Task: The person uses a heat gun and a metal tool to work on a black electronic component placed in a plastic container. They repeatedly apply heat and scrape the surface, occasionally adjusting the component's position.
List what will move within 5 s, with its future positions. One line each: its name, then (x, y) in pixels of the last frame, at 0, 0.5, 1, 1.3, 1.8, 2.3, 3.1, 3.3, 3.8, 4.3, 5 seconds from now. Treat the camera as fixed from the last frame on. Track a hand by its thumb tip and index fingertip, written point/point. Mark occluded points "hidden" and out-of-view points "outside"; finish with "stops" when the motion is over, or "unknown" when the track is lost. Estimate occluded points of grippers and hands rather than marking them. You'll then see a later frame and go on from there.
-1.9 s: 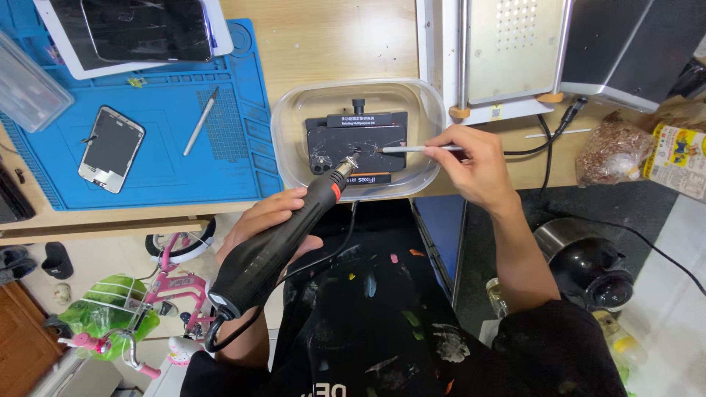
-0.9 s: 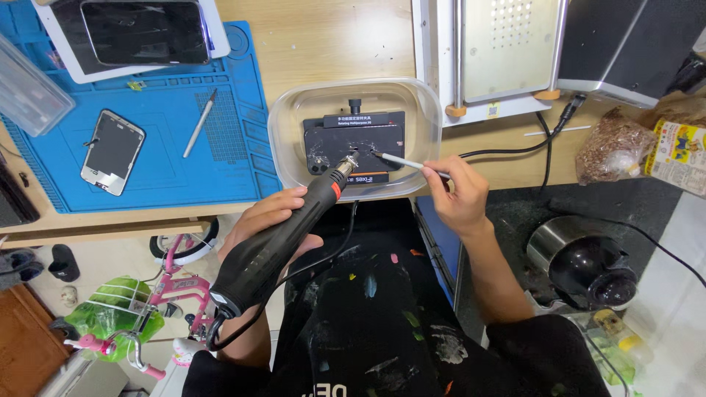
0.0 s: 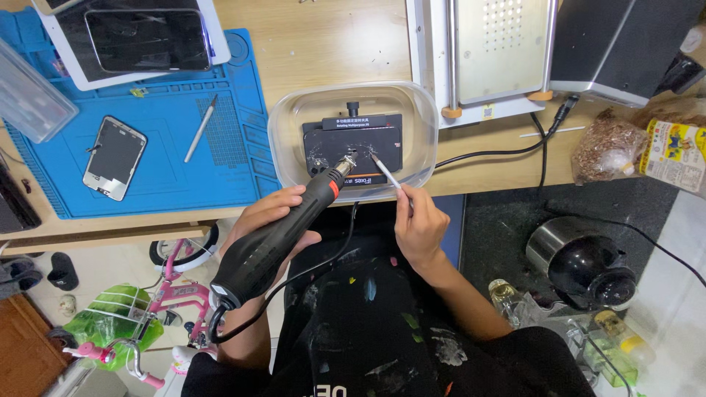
silver metal scraping tool: (390, 179) (388, 176) (390, 178) (391, 177) (391, 176) (394, 178) (396, 176) (393, 177) (400, 178) (424, 163) (421, 147)
right hand: (399, 190)/(402, 188) (401, 189)/(401, 184) (405, 190)/(402, 187) (405, 191)/(401, 187) (406, 192)/(402, 189) (409, 189)/(402, 188) (408, 187)/(407, 182) (406, 188)/(405, 182) (413, 187)/(414, 183) (430, 164)/(429, 156) (426, 148)/(427, 146)

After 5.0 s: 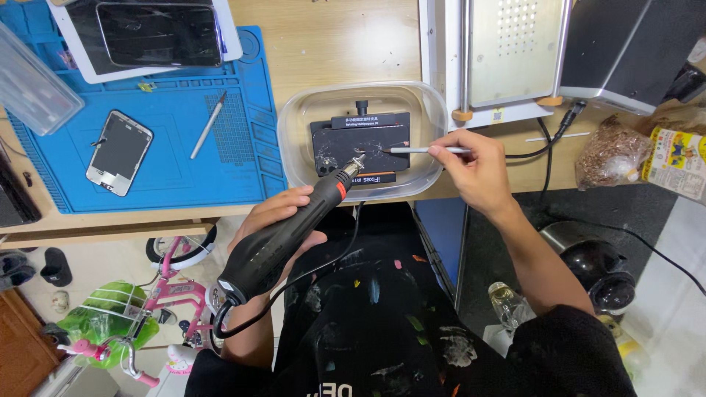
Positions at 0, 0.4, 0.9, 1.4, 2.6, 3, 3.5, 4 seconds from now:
black heat gun: (282, 238) (283, 237) (282, 237) (281, 236) (291, 257) (301, 274) (317, 257) (324, 255)
silver metal scraping tool: (427, 150) (426, 151) (422, 149) (422, 150) (499, 194) (566, 192) (562, 119) hidden
left hand: (327, 238)/(297, 207) (326, 238)/(299, 208) (325, 238)/(297, 208) (326, 235)/(296, 206) (332, 262)/(298, 234) (340, 269)/(307, 245) (353, 256)/(325, 231) (359, 252)/(333, 234)
right hand: (432, 151)/(432, 149) (433, 152)/(434, 147) (435, 145)/(431, 146) (436, 144)/(430, 147) (529, 191)/(513, 189) (595, 179)/(580, 172) (560, 108)/(569, 105) (552, 79)/(606, 54)

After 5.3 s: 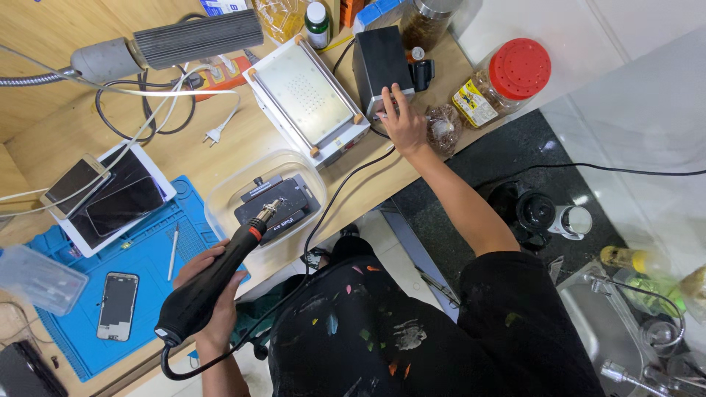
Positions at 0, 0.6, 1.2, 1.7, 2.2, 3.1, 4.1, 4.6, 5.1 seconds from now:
black heat gun: (210, 279) (207, 279) (207, 281) (207, 281) (212, 277) (201, 281) (201, 286) (209, 282) (194, 291)
silver metal scraping tool: hidden hidden hidden hidden hidden hidden hidden (410, 152) (381, 175)
left hand: (250, 273)/(213, 260) (246, 267)/(208, 258) (243, 269)/(210, 259) (242, 266)/(206, 258) (247, 265)/(213, 255) (238, 266)/(201, 259) (240, 270)/(203, 263) (245, 267)/(207, 261) (230, 276)/(191, 272)
right hand: (378, 116)/(384, 89) (384, 111)/(396, 68) (383, 106)/(391, 77) (386, 115)/(393, 83) (385, 115)/(401, 84) (383, 111)/(397, 76) (427, 124)/(421, 123) (402, 151)/(403, 149) (411, 150)/(385, 165)

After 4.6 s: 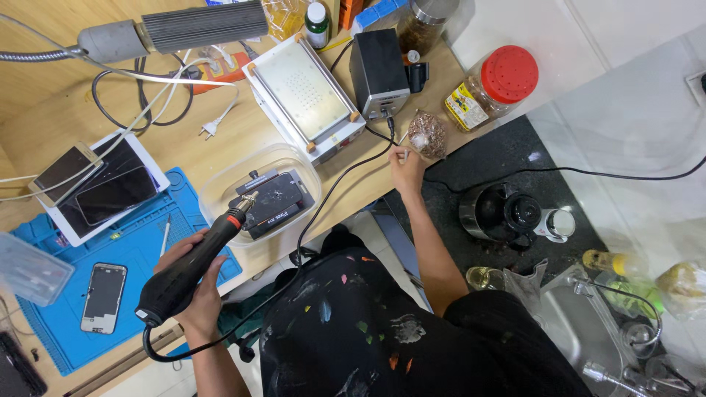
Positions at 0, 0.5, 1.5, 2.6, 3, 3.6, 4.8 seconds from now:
black heat gun: (190, 269) (174, 278) (182, 293) (165, 301) (168, 297) (166, 295) (189, 273)
silver metal scraping tool: (400, 153) (370, 172) (306, 199) (328, 192) (292, 209) (301, 194) (287, 204)
left hand: (229, 256)/(189, 248) (212, 266)/(172, 259) (219, 282)/(183, 271) (204, 285)/(166, 277) (207, 283)/(167, 277) (201, 284)/(166, 275) (226, 262)/(192, 247)
right hand: (393, 152)/(394, 151) (400, 148)/(375, 162) (298, 198)/(297, 193) (324, 197)/(322, 190) (286, 210)/(287, 201) (287, 198)/(288, 194) (293, 204)/(289, 203)

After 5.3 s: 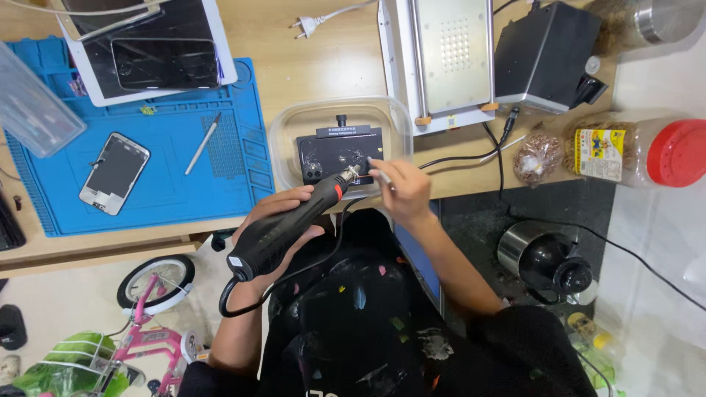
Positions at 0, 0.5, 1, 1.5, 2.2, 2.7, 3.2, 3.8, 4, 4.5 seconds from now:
black heat gun: (284, 227) (278, 225) (279, 224) (282, 221) (290, 217) (292, 217) (299, 214) (298, 218) (299, 217) (292, 220)
silver metal scraping tool: (382, 175) (404, 164) (405, 155) (406, 157) (394, 164) (399, 161) (397, 170) (382, 168) (395, 169) (398, 165)
left hand: (325, 227)/(299, 200) (320, 227)/(293, 199) (321, 224)/(294, 196) (323, 220)/(296, 192) (331, 217)/(306, 191) (331, 219)/(307, 192) (332, 217)/(313, 192) (335, 219)/(312, 192) (335, 221)/(310, 195) (329, 218)/(306, 193)
right hand: (387, 174)/(385, 171) (401, 164)/(404, 154) (397, 151)/(400, 144) (405, 155)/(406, 150) (393, 165)/(389, 157) (397, 162)/(401, 157) (391, 170)/(396, 167) (388, 173)/(391, 168) (395, 175)/(397, 171) (392, 166)/(395, 161)

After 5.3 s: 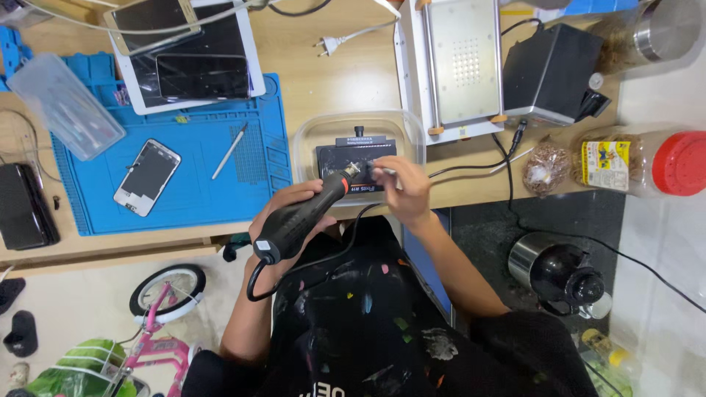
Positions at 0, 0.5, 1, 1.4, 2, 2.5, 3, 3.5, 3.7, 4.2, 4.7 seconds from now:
black heat gun: (299, 217) (296, 219) (293, 222) (286, 230) (285, 227) (283, 226) (286, 227) (282, 228) (279, 228) (278, 229) (265, 225)
silver metal scraping tool: (384, 169) (395, 168) (386, 176) (407, 178) (388, 172) (387, 179) (390, 184) (393, 185) (405, 191) (435, 179) (483, 176)
black phone with cracked back glass: (357, 165) (357, 165) (357, 165) (357, 165) (357, 165) (357, 165) (357, 165) (373, 173) stops
left hand: (335, 217)/(313, 193) (332, 219)/(310, 193) (332, 220)/(306, 195) (324, 230)/(298, 206) (324, 227)/(297, 202) (324, 226)/(297, 201) (324, 226)/(298, 202) (320, 227)/(292, 204) (317, 228)/(290, 204) (316, 229)/(290, 205) (305, 232)/(269, 209)
right hand: (387, 172)/(387, 165) (392, 167)/(390, 163) (379, 173)/(380, 166) (408, 178)/(410, 174) (390, 172)/(391, 167) (387, 180)/(389, 176) (390, 180)/(390, 176) (395, 188)/(398, 183) (405, 192)/(410, 189) (441, 177)/(442, 175) (499, 174)/(494, 168)

